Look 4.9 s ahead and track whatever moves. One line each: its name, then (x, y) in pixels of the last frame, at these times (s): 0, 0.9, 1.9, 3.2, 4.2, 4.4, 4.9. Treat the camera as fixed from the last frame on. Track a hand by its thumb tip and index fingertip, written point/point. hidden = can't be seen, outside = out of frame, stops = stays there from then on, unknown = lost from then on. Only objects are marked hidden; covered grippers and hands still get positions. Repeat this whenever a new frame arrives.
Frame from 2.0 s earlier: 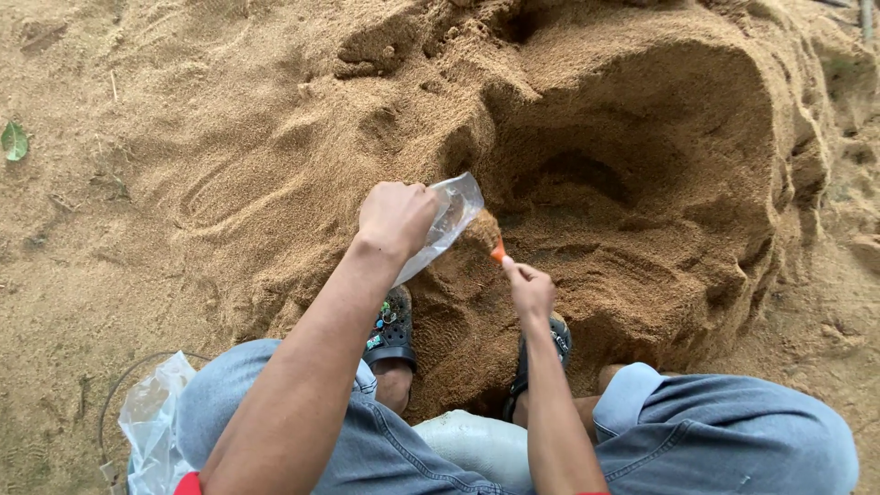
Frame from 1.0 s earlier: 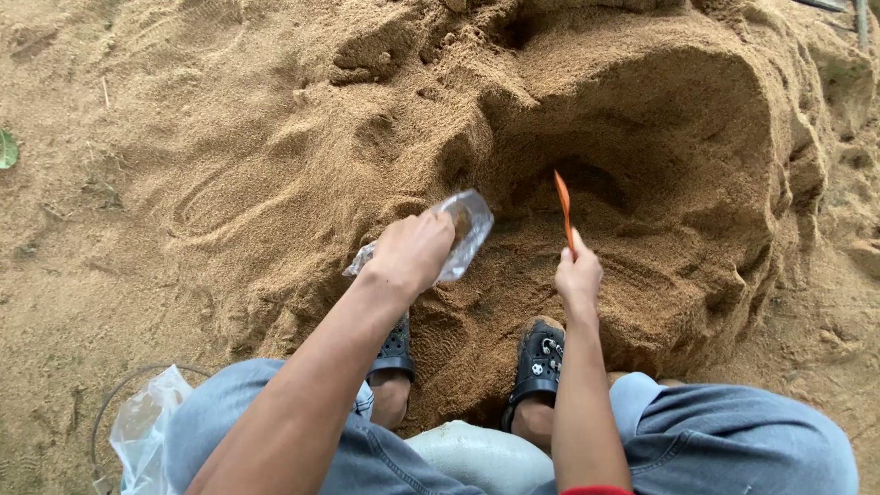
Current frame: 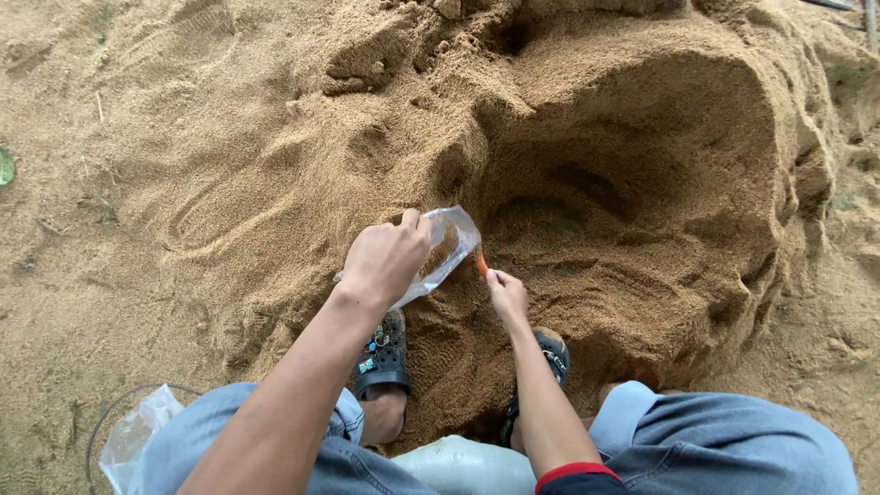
clear plastic bag: (443, 249) (451, 265) (442, 252) (438, 245) (440, 253) (437, 252) (444, 261)
orange plastic rice spoon: (478, 258) (469, 268) (476, 274) (517, 207) (521, 238) (520, 247) (456, 259)
left hand: (399, 247)/(414, 232) (426, 259)/(446, 235) (397, 256)/(409, 239) (396, 258)/(402, 223) (407, 287)/(410, 221) (414, 297)/(410, 219) (419, 289)/(419, 220)
right hand: (487, 272)/(482, 274) (486, 277)/(490, 284) (481, 299)/(478, 290) (541, 258)/(533, 240) (543, 262)/(548, 270) (543, 269)/(550, 279) (490, 272)/(481, 271)

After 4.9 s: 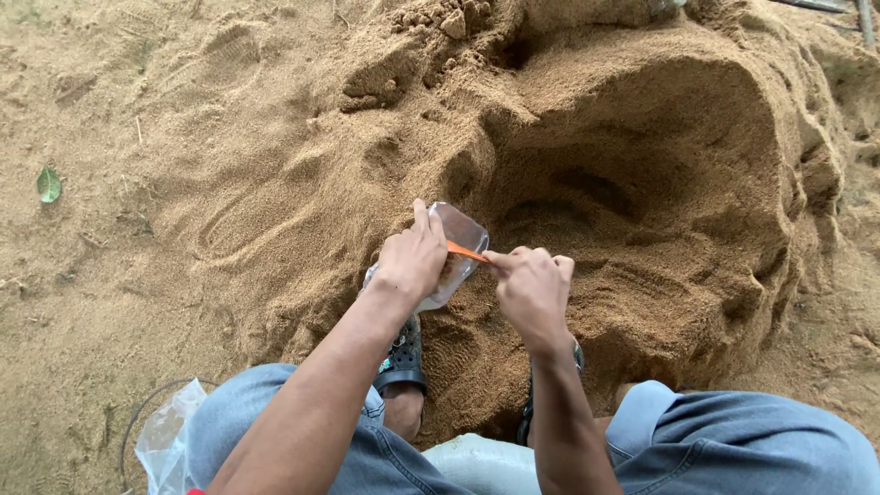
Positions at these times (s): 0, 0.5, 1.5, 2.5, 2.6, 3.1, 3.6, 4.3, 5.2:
clear plastic bag: (452, 256) (458, 238) (402, 294) (390, 323) (385, 323) (442, 307) (518, 313) (486, 316) (455, 312)
orange plastic rice spoon: (463, 252) (557, 209) (409, 243) (384, 283) (380, 285) (473, 228) (543, 237) (498, 244) (542, 200)
left hand: (429, 283)/(429, 218) (427, 266)/(434, 222) (410, 300)/(410, 304) (414, 315)/(416, 309) (416, 319)/(417, 311) (465, 327)/(458, 309) (461, 233)/(426, 232) (450, 282)/(457, 271) (430, 289)/(434, 251)
right hand: (496, 262)/(487, 262) (578, 250)/(575, 240) (433, 279)/(442, 291) (436, 309)/(431, 313) (435, 310)/(428, 314) (490, 284)/(491, 293) (556, 295)/(554, 305) (519, 293)/(521, 298) (548, 236)/(548, 223)

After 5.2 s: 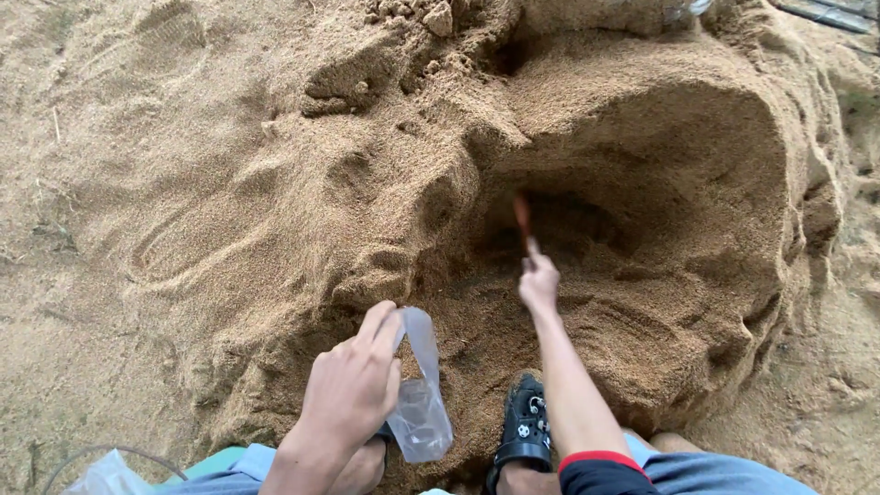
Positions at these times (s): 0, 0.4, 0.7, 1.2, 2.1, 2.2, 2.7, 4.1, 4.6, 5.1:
clear plastic bag: (417, 388) (427, 372) (410, 346) (412, 348) (398, 339) (399, 339) (405, 336) (403, 332) stops
orange plastic rice spoon: (524, 220) (514, 232) (501, 261) (477, 315) (469, 288) (470, 278) (483, 285) (480, 275) (495, 245) (436, 329)
left hand: (388, 359)/(396, 310) (351, 380)/(407, 321) (342, 377)/(388, 303) (352, 367)/(385, 285) (328, 365)/(366, 279) (331, 366)/(368, 280) (341, 364)/(374, 281) (344, 355)/(371, 290) (346, 358)/(365, 282) (336, 356)/(364, 278)
right hand: (528, 260)/(529, 245) (520, 266)/(524, 258) (515, 276)/(510, 291) (507, 337)/(508, 344) (477, 307)/(475, 303) (483, 301)/(481, 301) (517, 318)/(511, 324) (506, 305)/(505, 309) (515, 303)/(508, 288) (443, 341)/(442, 345)

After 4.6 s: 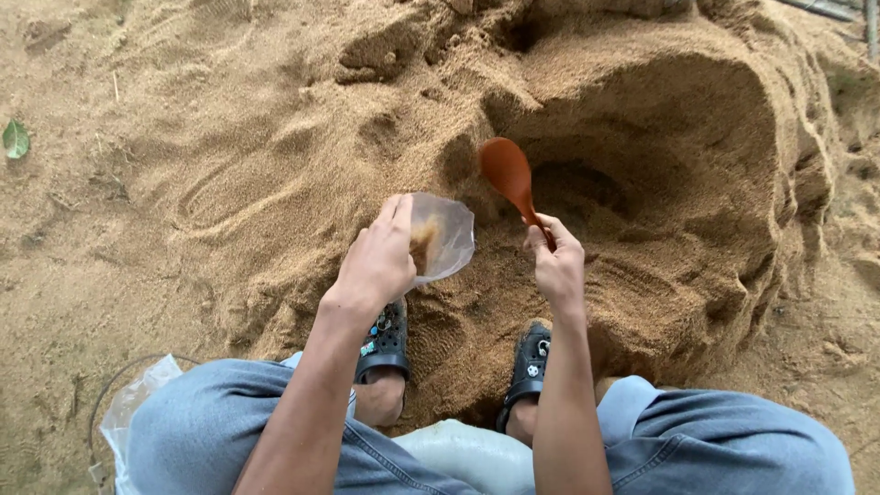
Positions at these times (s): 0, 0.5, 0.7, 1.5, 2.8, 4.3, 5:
orange plastic rice spoon: (514, 183) (454, 283) (469, 254) (501, 181) (481, 262) (479, 269) (459, 210)
left hand: (388, 257)/(405, 197) (378, 257)/(402, 197) (378, 257)/(402, 200) (381, 256)/(403, 202) (379, 247)/(395, 222) (384, 205)/(364, 189) (384, 234)/(376, 245)
right hand: (531, 234)/(524, 222) (460, 293)/(459, 299) (479, 271)/(481, 281) (528, 222)/(520, 201) (494, 280)/(493, 276) (490, 282)/(487, 282) (513, 235)/(508, 230)

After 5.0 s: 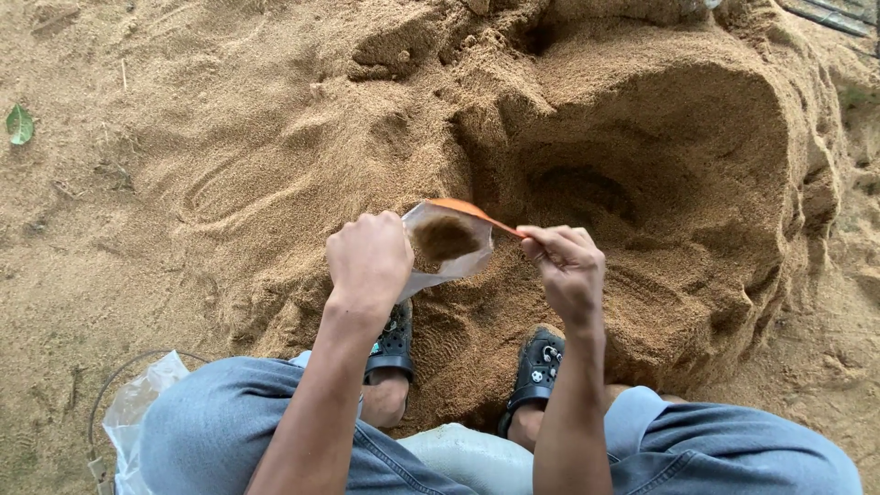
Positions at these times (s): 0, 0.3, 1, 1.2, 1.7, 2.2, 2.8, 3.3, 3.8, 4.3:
orange plastic rice spoon: (474, 212) (526, 223) (496, 230) (511, 211) (551, 179) (518, 211) (489, 217) (560, 203) (495, 217) (494, 211)
left hand: (398, 234)/(389, 244) (395, 234)/(386, 233) (385, 269)/(400, 216) (383, 269)/(399, 212) (388, 266)/(405, 207) (380, 256)/(405, 206) (392, 247)/(411, 202) (386, 245)/(405, 199) stops
right hand: (528, 239)/(524, 233) (546, 261)/(540, 259) (520, 251)/(516, 257) (549, 236)/(542, 245) (573, 224)/(570, 211) (531, 238)/(529, 236) (525, 231)/(524, 230) (567, 240)/(562, 239) (511, 241)/(513, 243) (523, 226)/(526, 225)

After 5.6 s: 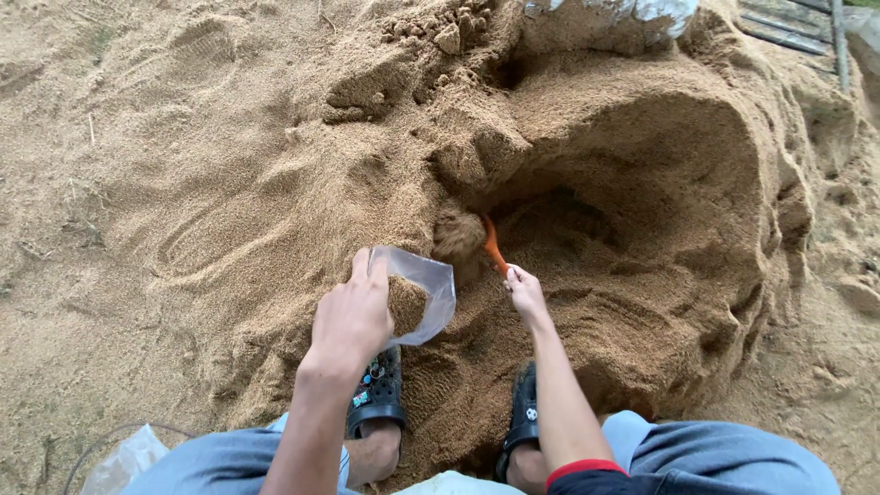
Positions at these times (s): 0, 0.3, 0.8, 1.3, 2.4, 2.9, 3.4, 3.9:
clear plastic bag: (415, 294) (416, 294) (422, 300) (422, 288) (420, 315) (410, 306) stops
orange plastic rice spoon: (490, 242) (492, 241) (525, 239) (453, 320) (516, 296) (445, 323) (477, 268) (465, 267)
left hand: (361, 308)/(378, 263) (367, 301)/(381, 259) (378, 299)/(390, 258) (396, 287)/(392, 270) (412, 302)/(390, 273) (369, 314)/(362, 305) (352, 319)/(350, 320) (357, 301)/(363, 266)
right hand: (510, 268)/(500, 263) (515, 269)/(502, 277) (547, 286)/(534, 284) (470, 342)/(465, 352) (521, 334)/(512, 330) (454, 348)/(451, 353) (494, 299)/(491, 312) (482, 305)/(479, 301)

